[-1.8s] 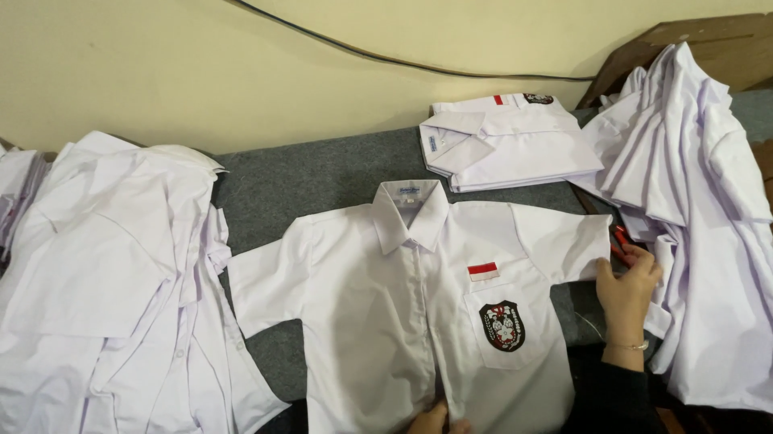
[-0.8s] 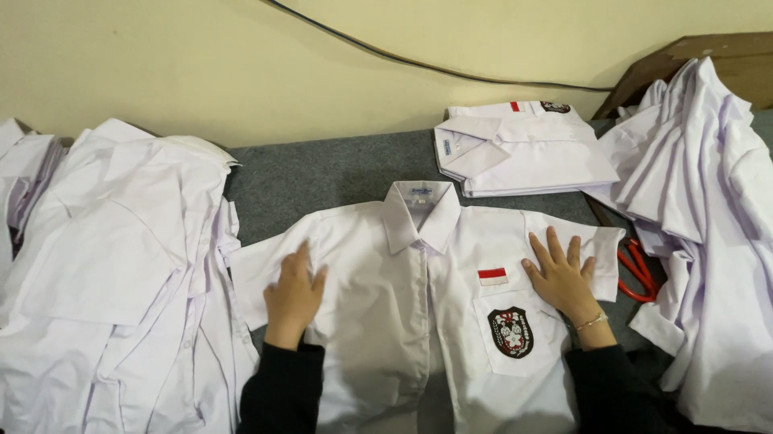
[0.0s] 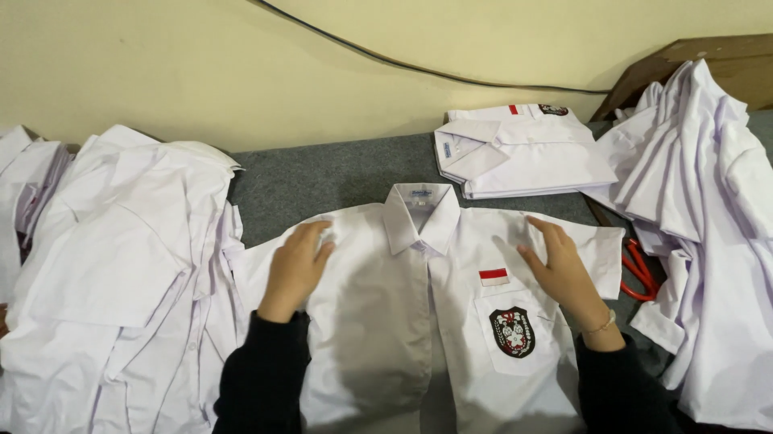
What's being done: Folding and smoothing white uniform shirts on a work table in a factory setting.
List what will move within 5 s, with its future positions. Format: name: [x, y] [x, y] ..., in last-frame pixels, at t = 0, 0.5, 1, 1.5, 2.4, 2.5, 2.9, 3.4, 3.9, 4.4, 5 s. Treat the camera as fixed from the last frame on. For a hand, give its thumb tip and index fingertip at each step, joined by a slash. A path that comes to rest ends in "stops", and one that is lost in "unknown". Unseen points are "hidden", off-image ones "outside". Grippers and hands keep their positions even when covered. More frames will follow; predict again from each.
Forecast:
white short-sleeved uniform shirt with flag patch and pocket badge: [429, 311] [431, 307] [433, 293] [430, 289] [430, 286] [431, 287] [430, 289] stops
left hand: [333, 246]/[332, 224] [415, 227]/[417, 219] [433, 225]/[424, 222] [437, 230]/[430, 227] [438, 227]/[428, 228] [437, 227]/[429, 229] [437, 227]/[431, 225] [434, 230]/[433, 229] [431, 236]/[427, 234] [429, 238]/[425, 233] [425, 231]/[417, 226]
right hand: [517, 248]/[524, 220] [429, 235]/[425, 220] [439, 211]/[437, 208] [436, 220]/[444, 201] [442, 249]/[443, 228] [448, 253]/[443, 225] [444, 229]/[444, 227] [438, 221]/[439, 236] [440, 224]/[441, 230] [437, 225]/[438, 234] [436, 236]/[437, 238]

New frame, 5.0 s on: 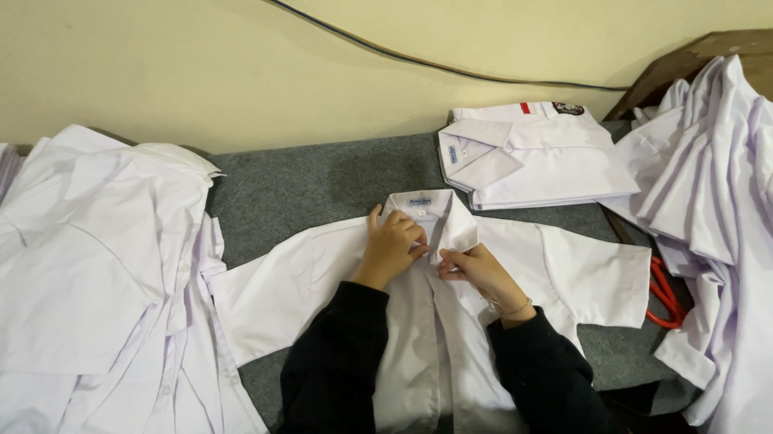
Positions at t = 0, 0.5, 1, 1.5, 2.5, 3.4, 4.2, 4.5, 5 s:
right hand: [442, 254]/[442, 255] [438, 256]/[435, 260] [435, 252]/[433, 259] stops

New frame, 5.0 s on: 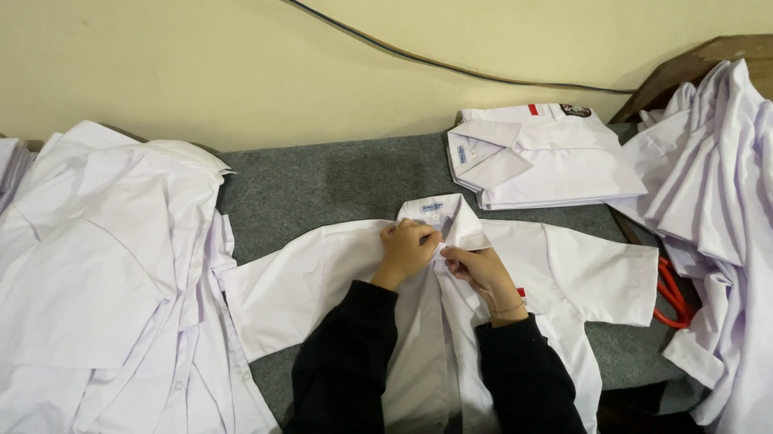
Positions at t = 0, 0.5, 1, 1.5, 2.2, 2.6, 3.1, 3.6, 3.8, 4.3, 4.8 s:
left hand: [440, 235]/[438, 238] [439, 236]/[437, 241] [440, 234]/[437, 239] [439, 233]/[437, 240] [440, 265]/[439, 246] [441, 263]/[434, 247] [438, 259]/[436, 244] [442, 254]/[432, 247] [437, 254]/[431, 245] stops
right hand: [442, 252]/[449, 254] [440, 254]/[445, 256] [439, 252]/[442, 258] [440, 250]/[441, 256] [448, 246]/[446, 251] [442, 254]/[442, 269] [446, 242]/[447, 253] [446, 257]/[445, 260] [453, 259]/[443, 249] [437, 250]/[444, 254] [436, 253]/[439, 255]

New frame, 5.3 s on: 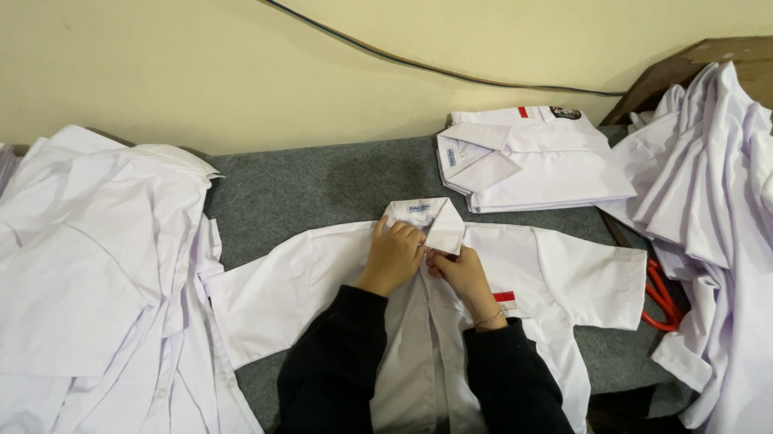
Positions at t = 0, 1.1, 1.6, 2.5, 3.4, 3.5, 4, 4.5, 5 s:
left hand: [423, 249]/[419, 246] [422, 252]/[420, 248] [422, 255]/[418, 251] [412, 246]/[419, 249] [416, 252]/[418, 250] [415, 253]/[417, 250] [417, 252]/[414, 246] [420, 265]/[406, 271] [420, 262]/[413, 266]

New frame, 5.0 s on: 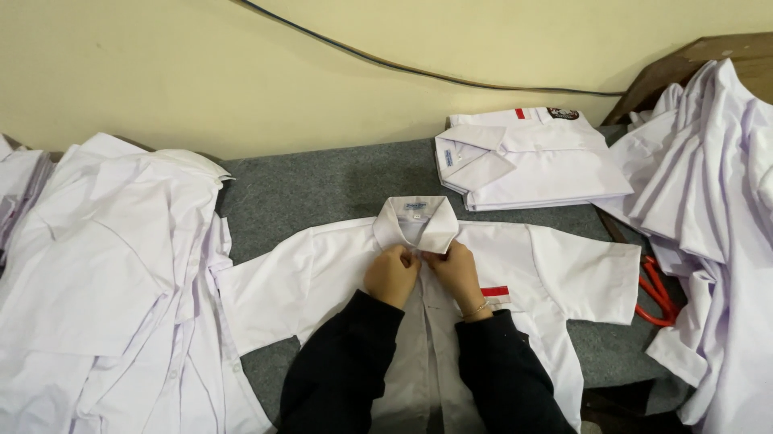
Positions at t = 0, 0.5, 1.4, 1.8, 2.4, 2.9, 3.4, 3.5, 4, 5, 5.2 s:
left hand: [416, 259]/[410, 262] [418, 262]/[412, 264] [431, 239]/[418, 238] [431, 242]/[415, 247] [429, 247]/[421, 246] [428, 237]/[422, 240] [430, 242]/[419, 246] [429, 242]/[419, 246] [432, 248]/[422, 250] [397, 211]/[399, 211] [396, 208]/[396, 208]
right hand: [423, 253]/[436, 253] [426, 250]/[437, 249] [459, 221]/[459, 209] [436, 204]/[445, 207] [439, 198]/[445, 205] [441, 210]/[439, 207] [439, 208]/[443, 206] [443, 205]/[451, 198] [449, 199]/[450, 203] [405, 242]/[418, 245] [409, 243]/[421, 247]

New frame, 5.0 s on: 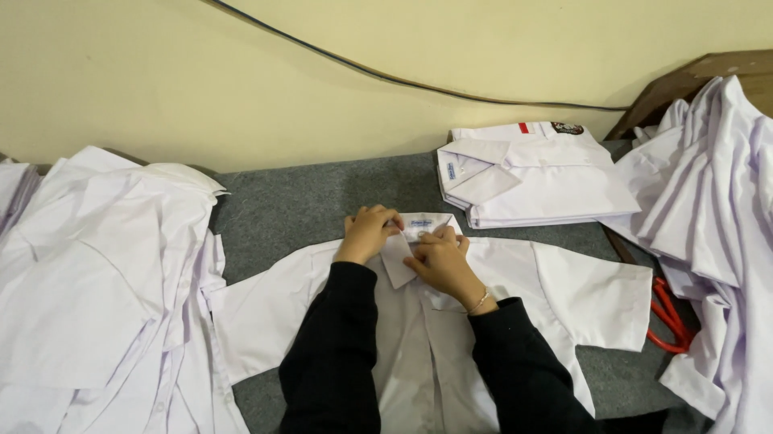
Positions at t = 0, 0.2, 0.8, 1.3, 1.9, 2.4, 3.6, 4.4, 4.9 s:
left hand: [398, 230]/[401, 229] [397, 226]/[397, 226] [396, 222]/[397, 224] [397, 222]/[395, 224] [382, 220]/[384, 212] [378, 241]/[380, 232] [375, 231]/[378, 224] stops
right hand: [407, 262]/[420, 265] [411, 263]/[423, 267] [407, 250]/[415, 250] [401, 252]/[417, 259] [407, 248]/[413, 250] [407, 246]/[412, 244] [392, 210]/[398, 214] [396, 216]/[401, 213] [399, 216]/[401, 210]

